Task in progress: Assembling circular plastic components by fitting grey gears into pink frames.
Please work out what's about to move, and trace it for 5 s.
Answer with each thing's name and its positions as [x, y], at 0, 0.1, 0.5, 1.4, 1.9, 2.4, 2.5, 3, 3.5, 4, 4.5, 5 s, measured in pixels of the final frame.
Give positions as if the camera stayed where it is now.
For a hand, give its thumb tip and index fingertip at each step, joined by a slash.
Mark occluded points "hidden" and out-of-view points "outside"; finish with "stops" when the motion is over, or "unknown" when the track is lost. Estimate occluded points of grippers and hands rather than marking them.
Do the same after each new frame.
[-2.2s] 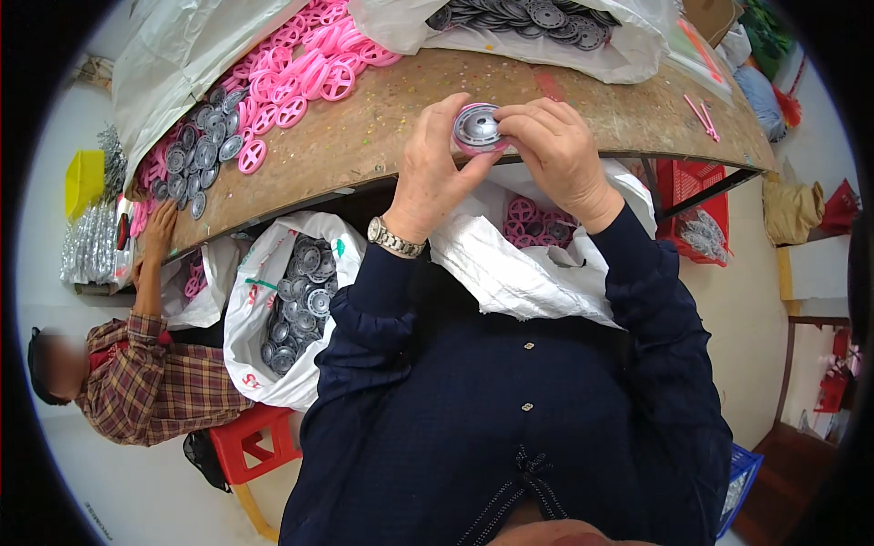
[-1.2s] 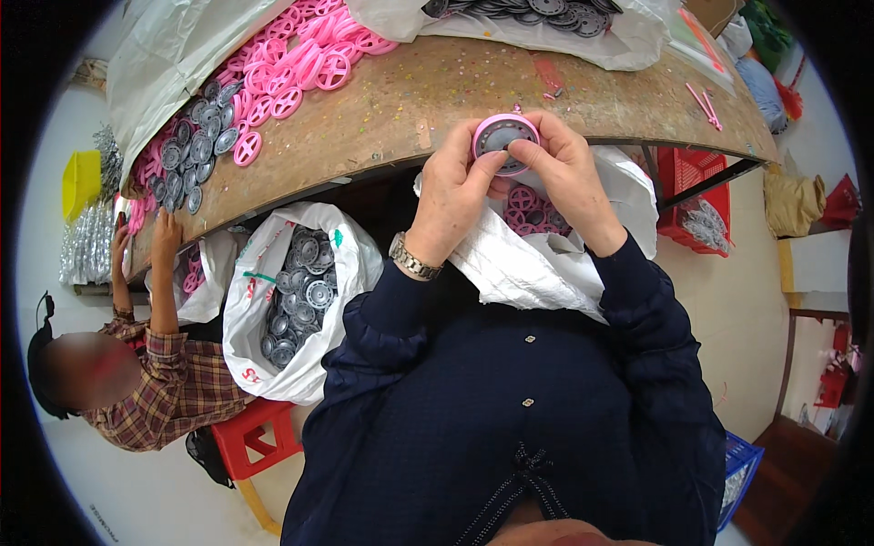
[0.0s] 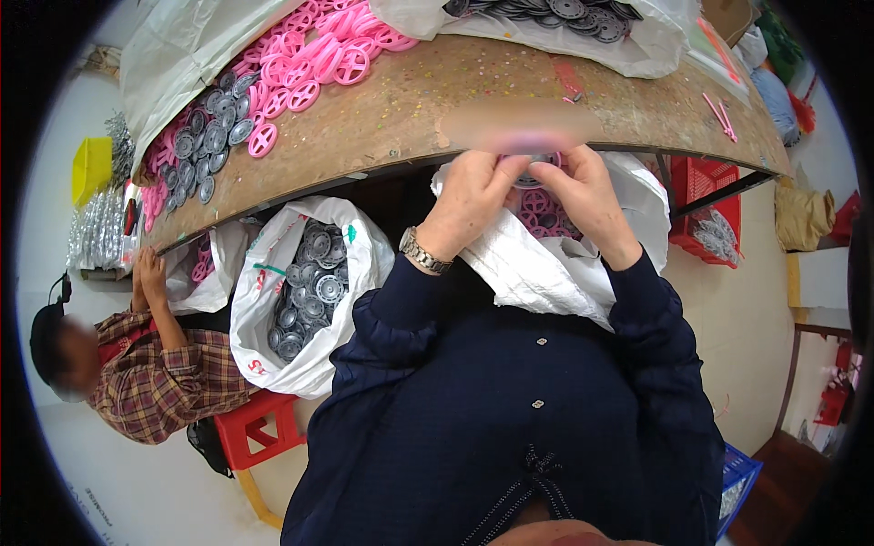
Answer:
pink spoked wheel frame: hidden hidden hidden [329, 79] [484, 112] [479, 112] [473, 108] [453, 95] [457, 98] [458, 92] [485, 103] [514, 121]
grey gear disc: hidden hidden hidden hidden hidden hidden hidden hidden [561, 17] [578, 30] [513, 95] [514, 128]
left hand: [518, 155]/[516, 149] [523, 169]/[524, 145] [508, 158]/[510, 123] [349, 82]/[345, 76] [456, 134]/[467, 117] [473, 116]/[469, 92] [468, 109]/[470, 94] [448, 97]/[449, 87] [452, 100]/[453, 89] [452, 94]/[454, 84] [487, 110]/[489, 98] [502, 132]/[511, 115]
right hand: [532, 164]/[527, 143] [538, 165]/[532, 144] [544, 167]/[537, 150] [565, 217]/[559, 200] [529, 97]/[515, 98] [492, 98]/[489, 88] [492, 95]/[490, 87] [565, 12]/[577, 3] [558, 25]/[569, 7] [576, 26]/[585, 15] [527, 87]/[532, 87] [527, 127]/[525, 110]

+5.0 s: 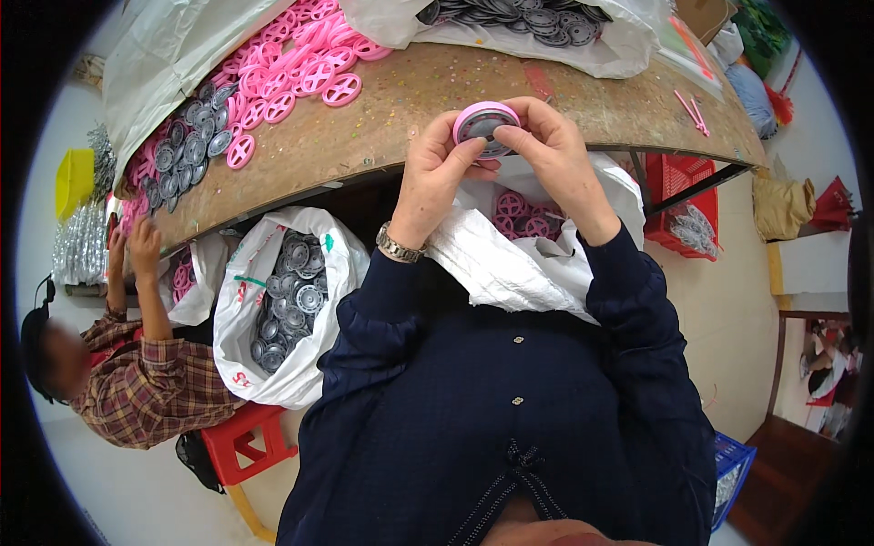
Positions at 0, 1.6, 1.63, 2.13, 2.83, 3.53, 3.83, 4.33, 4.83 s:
pink spoked wheel frame: [486, 126] [512, 153] [514, 154] [545, 199] hidden hidden hidden hidden hidden
grey gear disc: [486, 132] [512, 159] [514, 159] [544, 203] hidden hidden hidden hidden hidden
pink spoked wheel frame: [341, 89] [341, 89] [341, 89] [341, 89] [379, 88] [448, 108] [426, 99] [431, 102] [432, 93]
left hand: [475, 136]/[483, 120] [506, 170]/[506, 137] [506, 170]/[506, 138] [407, 104]/[394, 80] [372, 91]/[374, 97] [434, 108]/[444, 106] [407, 100]/[417, 98] [413, 104]/[423, 101] [413, 95]/[424, 94]
right hand: [499, 131]/[496, 114] [514, 153]/[508, 147] [512, 155]/[506, 149] [547, 196]/[553, 181] [524, 189]/[517, 173] [467, 98]/[466, 100] [525, 34]/[530, 26] [529, 23]/[547, 13] [530, 21]/[536, 19]

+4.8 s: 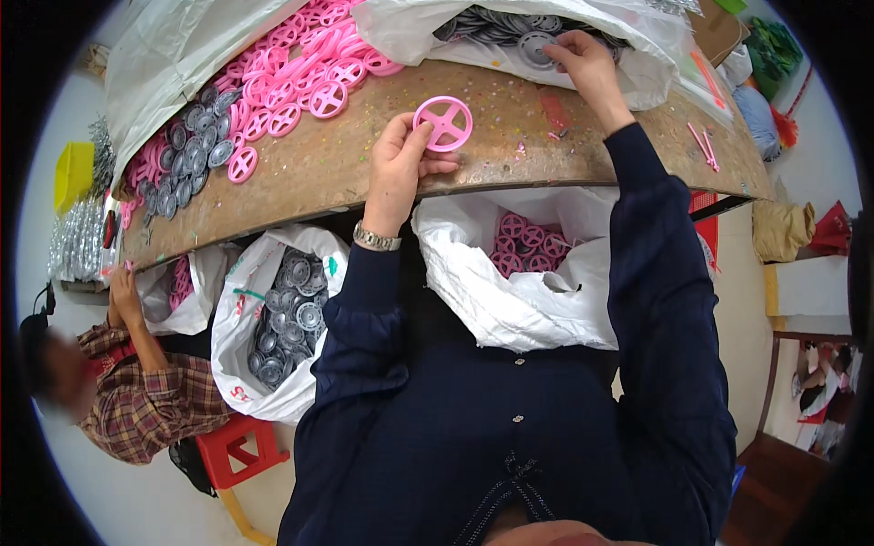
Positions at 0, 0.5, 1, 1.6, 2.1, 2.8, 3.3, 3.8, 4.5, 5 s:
pink spoked wheel frame: [442, 123] [469, 140] [489, 164] [498, 174] [506, 187] hidden hidden hidden hidden hidden
grey gear disc: [538, 51] [475, 142] [487, 166] [496, 171] [505, 187] hidden hidden hidden hidden hidden
pink spoked wheel frame: [328, 98] [328, 98] [328, 98] [328, 98] [328, 98] [328, 95] [377, 112] [410, 126] [417, 136] [477, 174]
grey gear disc: hidden hidden hidden hidden hidden hidden hidden hidden [513, 87] [501, 157]
left hand: [423, 124]/[434, 122] [456, 145]/[462, 134] [475, 162]/[482, 150] [492, 183]/[489, 155] [498, 203]/[497, 164] [352, 96]/[315, 74] [394, 113]/[357, 81] [407, 132]/[399, 104] [377, 126]/[423, 117] [490, 190]/[471, 113]
right hand: [545, 46]/[551, 43] [488, 145]/[501, 138] [501, 167]/[496, 150] [508, 167]/[507, 158] [505, 187]/[501, 176] [555, 236]/[556, 223] [580, 100]/[575, 95] [543, 53]/[571, 44] [528, 82]/[530, 82] [520, 151]/[521, 152]

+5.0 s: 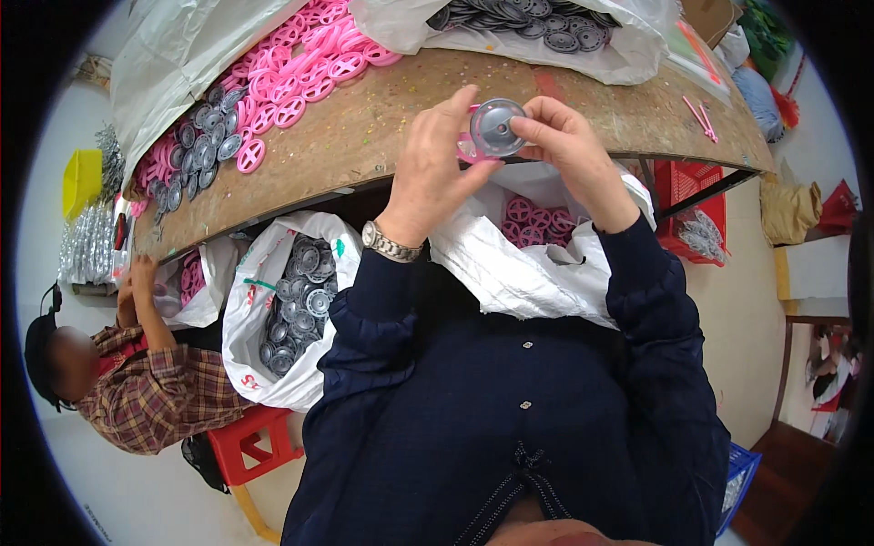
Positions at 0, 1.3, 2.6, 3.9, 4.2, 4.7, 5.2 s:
pink spoked wheel frame: [474, 136] [506, 148] [519, 160] hidden hidden hidden hidden
grey gear disc: [498, 127] [506, 156] [523, 167] hidden hidden hidden hidden
pink spoked wheel frame: hidden hidden hidden [407, 107] [415, 110] [412, 112] [454, 121]
grey gear disc: hidden hidden hidden [561, 38] [564, 39] [557, 43] [508, 81]
left hand: [490, 159]/[467, 86] [496, 147]/[498, 143] [517, 181]/[517, 148] [398, 120]/[397, 109] [427, 127]/[392, 90] [428, 123]/[397, 91] [468, 142]/[439, 87]
right hand: [516, 119]/[518, 122] [519, 154]/[513, 143] [521, 169]/[517, 159] [567, 112]/[561, 105] [561, 45]/[568, 34] [554, 47]/[569, 47] [518, 75]/[507, 79]

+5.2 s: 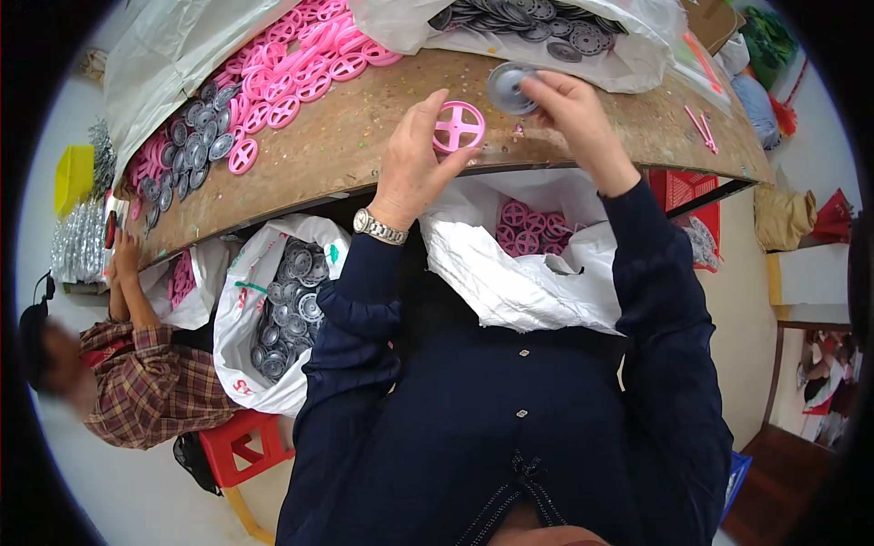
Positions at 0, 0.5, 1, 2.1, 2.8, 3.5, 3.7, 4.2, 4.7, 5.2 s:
pink spoked wheel frame: [456, 127] [494, 142] [497, 157] [509, 162] hidden hidden hidden hidden hidden hidden
grey gear disc: [513, 87] [492, 142] [498, 163] [511, 164] [541, 243] stops
pink spoked wheel frame: hidden hidden hidden hidden hidden [405, 106] [417, 119] [444, 119] [484, 137] [491, 139]
grey gear disc: [563, 52] [563, 52] [563, 52] [563, 52] [563, 52] [562, 50] [561, 52] [531, 71] [496, 130] [495, 146]
left hand: [469, 149]/[442, 90] [499, 175]/[475, 105] [489, 156]/[493, 148] [505, 184]/[498, 143] [329, 95]/[317, 89] [370, 110]/[385, 107] [380, 119]/[399, 116] [409, 117]/[428, 117] [453, 127]/[468, 131] [478, 139]/[488, 128]
right hand: [523, 81]/[511, 84] [500, 136]/[492, 124] [508, 159]/[502, 143] [517, 166]/[511, 148] [553, 221]/[551, 207] [563, 54]/[566, 46] [560, 59]/[570, 51] [552, 71]/[547, 70] [510, 135]/[513, 118] [510, 147]/[507, 130]

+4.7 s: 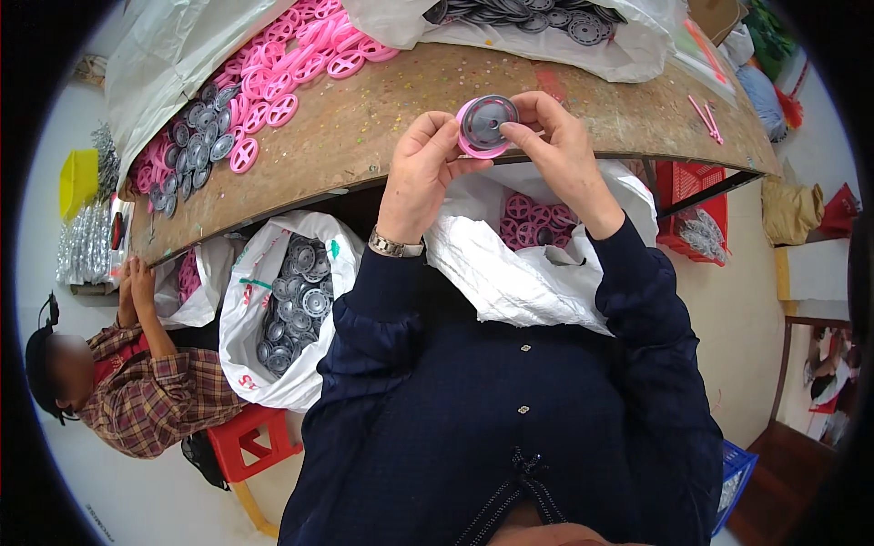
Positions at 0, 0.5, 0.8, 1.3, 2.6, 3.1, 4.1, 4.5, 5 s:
pink spoked wheel frame: [479, 130] [487, 131] [492, 134] [497, 146] [534, 172] hidden hidden hidden hidden
grey gear disc: [490, 121] [488, 138] [493, 142] [499, 156] [532, 175] hidden hidden hidden hidden
pink spoked wheel frame: [345, 64] [345, 64] [345, 64] [345, 64] [345, 64] [344, 66] [415, 103] [417, 98] [425, 101]
grey gear disc: hidden hidden hidden hidden hidden hidden [540, 21] [542, 27] [528, 60]
left hand: [448, 121]/[463, 124] [473, 131]/[483, 120] [480, 136]/[492, 126] [488, 147]/[489, 136] [478, 144]/[465, 115] [352, 77]/[343, 69] [428, 124]/[414, 116] [421, 117]/[410, 114] [394, 101]/[415, 103]
right hand: [507, 126]/[510, 109] [506, 139]/[503, 121] [511, 137]/[507, 122] [512, 147]/[509, 140] [535, 173]/[530, 155] [555, 215]/[550, 196] [529, 21]/[556, 12] [538, 25]/[559, 22] [540, 51]/[544, 55]

